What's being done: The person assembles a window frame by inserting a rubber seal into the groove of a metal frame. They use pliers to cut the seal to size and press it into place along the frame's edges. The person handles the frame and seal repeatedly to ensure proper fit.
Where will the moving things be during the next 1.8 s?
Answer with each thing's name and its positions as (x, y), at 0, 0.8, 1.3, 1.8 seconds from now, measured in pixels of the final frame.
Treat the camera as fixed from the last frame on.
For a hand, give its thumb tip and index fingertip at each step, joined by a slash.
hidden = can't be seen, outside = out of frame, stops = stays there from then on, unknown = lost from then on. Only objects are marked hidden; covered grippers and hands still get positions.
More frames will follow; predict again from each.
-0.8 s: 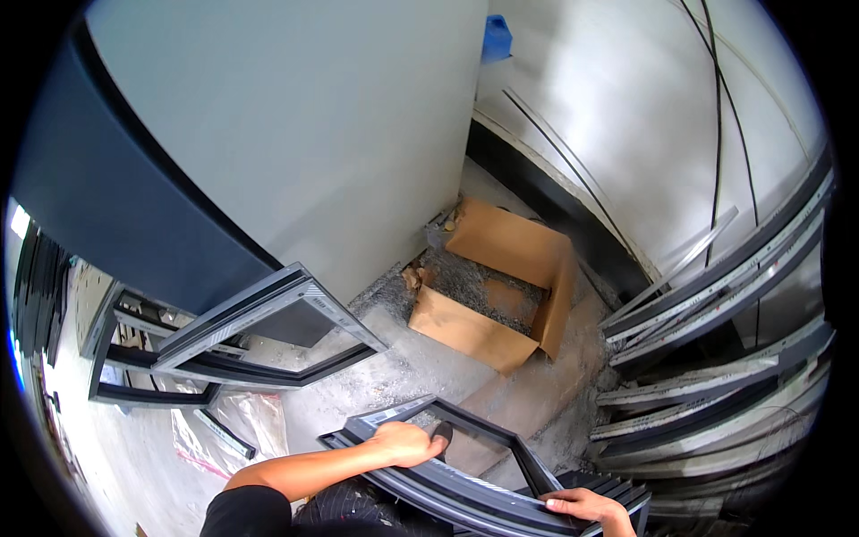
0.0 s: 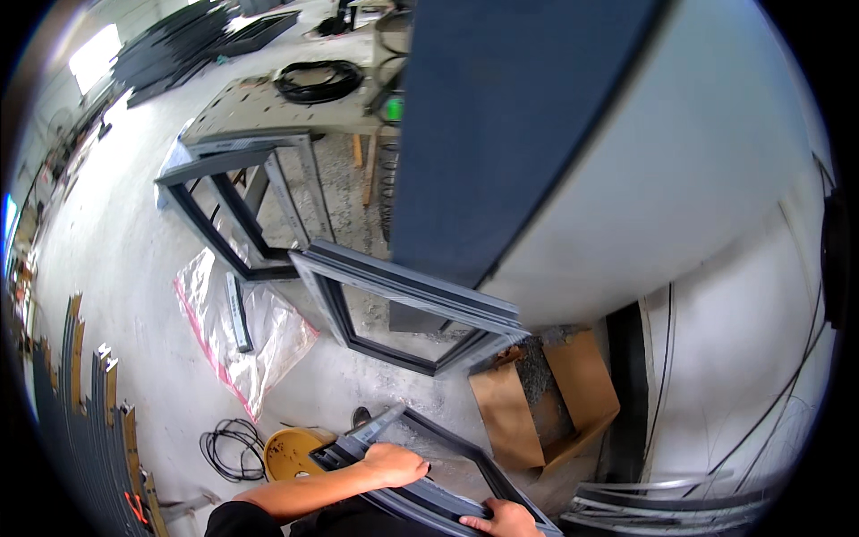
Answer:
dark gray metal window frame: (429, 478) (367, 372) (357, 315) (277, 278)
left hand: (426, 467)/(409, 472) (359, 344)/(350, 354) (334, 289)/(332, 291) (225, 406)/(230, 412)
right hand: (463, 520)/(487, 514) (405, 383)/(432, 378) (412, 335)/(423, 321) (219, 318)/(228, 312)

